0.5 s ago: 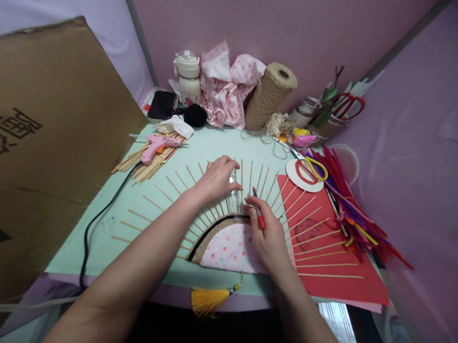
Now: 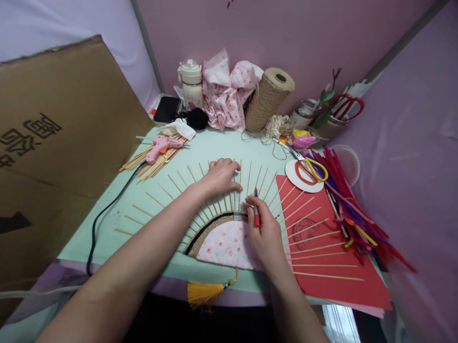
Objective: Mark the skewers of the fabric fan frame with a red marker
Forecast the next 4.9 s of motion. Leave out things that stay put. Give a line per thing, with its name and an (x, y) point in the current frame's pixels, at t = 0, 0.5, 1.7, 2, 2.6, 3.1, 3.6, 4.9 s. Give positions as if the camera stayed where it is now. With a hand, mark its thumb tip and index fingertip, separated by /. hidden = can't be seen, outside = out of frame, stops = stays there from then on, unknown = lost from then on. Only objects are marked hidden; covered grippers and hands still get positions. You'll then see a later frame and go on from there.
red marker pen: (257, 209) (256, 209) (238, 218) (228, 216) (228, 215) (228, 215) (229, 215) (257, 215)
right hand: (250, 208)/(246, 198) (249, 210)/(245, 199) (233, 215)/(230, 203) (225, 214)/(222, 201) (227, 214)/(222, 203) (226, 213)/(222, 202) (225, 213)/(221, 202) (251, 213)/(247, 204)

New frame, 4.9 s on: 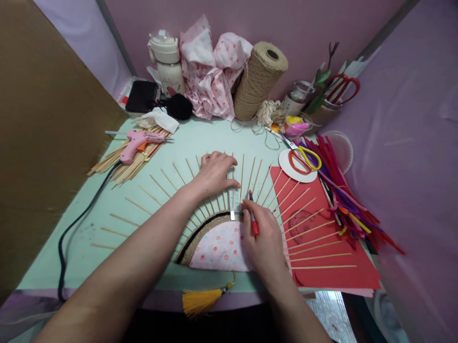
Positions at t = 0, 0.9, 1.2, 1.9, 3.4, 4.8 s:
red marker pen: (253, 213) (259, 211) (260, 212) (264, 212) (232, 220) (250, 193)
right hand: (246, 212)/(241, 202) (251, 211)/(247, 201) (253, 210)/(249, 201) (256, 208)/(252, 199) (226, 216)/(223, 204) (239, 192)/(236, 191)

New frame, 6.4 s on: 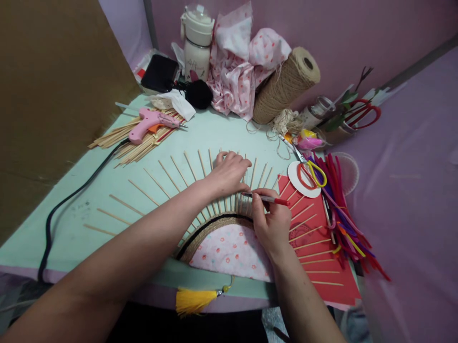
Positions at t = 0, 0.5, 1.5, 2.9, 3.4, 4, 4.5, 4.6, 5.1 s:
red marker pen: (266, 198) (260, 198) (253, 202) (294, 219) (272, 208) (269, 208) (267, 206) (267, 208) (279, 215)
left hand: (249, 187)/(249, 168) (249, 186)/(249, 168) (249, 187)/(249, 168) (251, 189)/(249, 167) (260, 184)/(264, 163) (248, 161)/(251, 151) (251, 173)/(251, 168) stops
right hand: (256, 195)/(251, 194) (250, 197)/(246, 194) (244, 199)/(240, 197) (277, 208)/(278, 197) (257, 204)/(260, 198) (255, 204)/(257, 200) (255, 204)/(256, 200) (254, 204)/(256, 200) (268, 210)/(266, 206)

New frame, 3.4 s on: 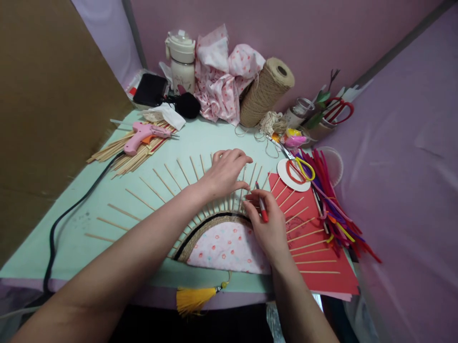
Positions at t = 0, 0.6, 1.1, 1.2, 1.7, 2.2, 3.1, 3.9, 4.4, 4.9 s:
red marker pen: (261, 203) (260, 204) (258, 202) (258, 204) (268, 209) (257, 215) (242, 223) (244, 222) (252, 224) (251, 224)
left hand: (249, 183)/(251, 163) (237, 162)/(239, 153) (242, 173)/(242, 169) (241, 176)/(241, 170) (242, 175)/(242, 168) (241, 178)/(240, 169) (241, 178)/(240, 170) (240, 174)/(240, 170) (245, 179)/(241, 170) (244, 180)/(240, 171)
right hand: (247, 201)/(250, 195) (246, 202)/(248, 197) (246, 201)/(247, 198) (246, 202)/(247, 197) (258, 206)/(256, 202) (246, 214)/(245, 206) (235, 225)/(231, 213) (238, 224)/(233, 211) (245, 223)/(241, 211) (245, 223)/(240, 212)

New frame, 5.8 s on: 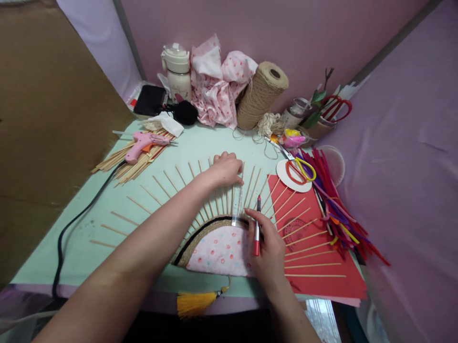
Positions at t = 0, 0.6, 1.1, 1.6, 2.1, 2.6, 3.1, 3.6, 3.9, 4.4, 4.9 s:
red marker pen: (258, 227) (264, 230) (277, 192) (251, 179) (244, 178) (241, 178) (240, 179) stops
right hand: (252, 225)/(247, 212) (255, 227)/(252, 210) (261, 193)/(257, 190) (242, 184)/(240, 188) (236, 186)/(237, 190) (234, 188)/(236, 192) (233, 189)/(233, 192) stops

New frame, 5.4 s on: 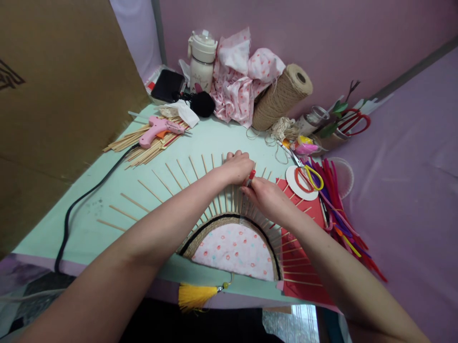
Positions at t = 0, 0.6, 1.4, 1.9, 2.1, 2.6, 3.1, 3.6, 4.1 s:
red marker pen: (250, 179) (250, 179) (249, 180) (249, 180) (250, 179) (250, 180) (311, 217) (261, 246) (266, 246)
clear plastic ruler: (244, 196) (244, 196) (244, 196) (244, 196) (244, 196) (244, 196) (248, 194) (250, 200) (253, 200)
left hand: (248, 179)/(249, 174) (247, 180)/(248, 174) (247, 179)/(248, 174) (247, 180)/(248, 174) (247, 180)/(248, 174) (247, 179)/(248, 174) (258, 181)/(256, 171) stops
right hand: (243, 188)/(242, 189) (243, 188)/(242, 189) (243, 188)/(241, 189) (243, 188)/(242, 189) (243, 187)/(242, 188) (242, 188)/(241, 188) (292, 210)/(284, 199) (257, 242)/(250, 224) (260, 242)/(257, 225)

